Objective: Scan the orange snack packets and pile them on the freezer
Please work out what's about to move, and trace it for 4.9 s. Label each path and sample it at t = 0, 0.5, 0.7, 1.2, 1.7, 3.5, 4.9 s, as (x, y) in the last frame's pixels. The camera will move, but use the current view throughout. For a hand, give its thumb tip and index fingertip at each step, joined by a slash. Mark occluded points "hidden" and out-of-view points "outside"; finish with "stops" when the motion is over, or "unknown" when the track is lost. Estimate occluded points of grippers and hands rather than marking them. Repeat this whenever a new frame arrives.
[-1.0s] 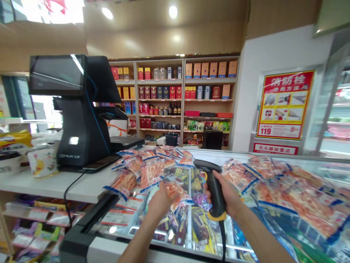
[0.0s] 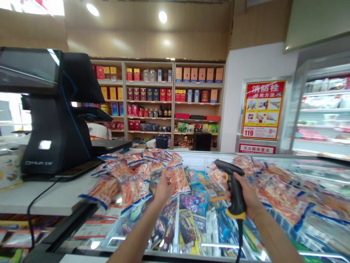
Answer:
black and yellow barcode scanner: (235, 188) (264, 190) (260, 191) (245, 196) (225, 200) (247, 191) (203, 196)
orange snack packet: (178, 178) (203, 181) (202, 182) (202, 182) (202, 182) hidden hidden
orange snack packet: (134, 193) (134, 193) (134, 193) (137, 191) hidden (215, 185) (215, 185)
orange snack packet: hidden hidden hidden hidden (143, 173) (143, 173) (157, 176)
left hand: (172, 184)/(167, 168) (198, 181)/(196, 171) (189, 178)/(183, 169) (140, 181)/(126, 176) unknown
right hand: (232, 176)/(227, 180) (263, 179)/(259, 183) (258, 179)/(255, 185) (242, 184)/(238, 188) (225, 185)/(218, 193) (248, 180)/(240, 182) (201, 180)/(196, 190)

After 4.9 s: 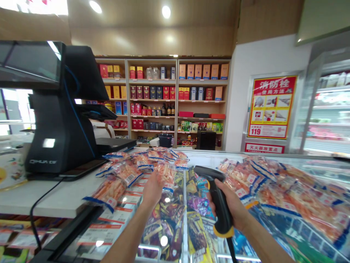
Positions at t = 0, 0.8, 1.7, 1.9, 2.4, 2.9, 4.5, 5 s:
black and yellow barcode scanner: (218, 200) hidden (260, 184) (255, 184) (243, 189) (239, 191) (259, 182) (277, 185)
orange snack packet: (165, 176) (188, 182) (223, 181) (231, 183) (225, 182) stops
orange snack packet: hidden (161, 166) (161, 166) (161, 166) (179, 163) (181, 171) (207, 179) (207, 174)
left hand: (161, 180)/(159, 170) (184, 184)/(182, 176) (229, 197)/(220, 178) (228, 191)/(220, 174) (186, 171)/(184, 161) (186, 180)/(184, 176) (195, 185)/(197, 179) (214, 186)/(214, 179)

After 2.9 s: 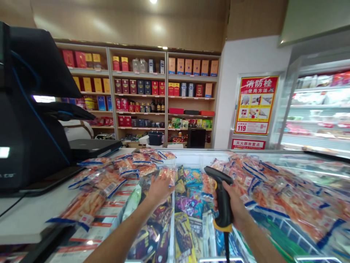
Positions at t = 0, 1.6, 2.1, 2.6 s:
black and yellow barcode scanner: (222, 197) (240, 188) (257, 190) (248, 187)
orange snack packet: (167, 176) (193, 183) (193, 179) (193, 180)
left hand: (173, 185)/(171, 180) (181, 191)/(183, 183) (200, 190)/(200, 182) (196, 179)/(194, 178)
right hand: (223, 183)/(215, 191) (239, 173)/(235, 181) (255, 175)/(251, 182) (246, 172)/(241, 181)

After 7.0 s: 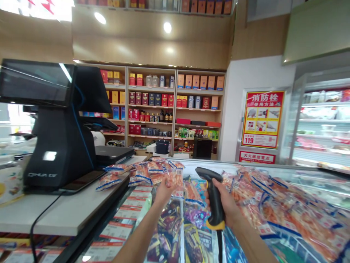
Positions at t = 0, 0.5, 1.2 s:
black and yellow barcode scanner: (214, 197) (235, 197) (199, 202)
orange snack packet: (175, 180) (214, 188) hidden
left hand: (176, 185)/(172, 181) (214, 192)/(204, 186) (136, 190)/(130, 184)
right hand: (213, 181)/(208, 191) (232, 183)/(228, 189) (197, 186)/(195, 196)

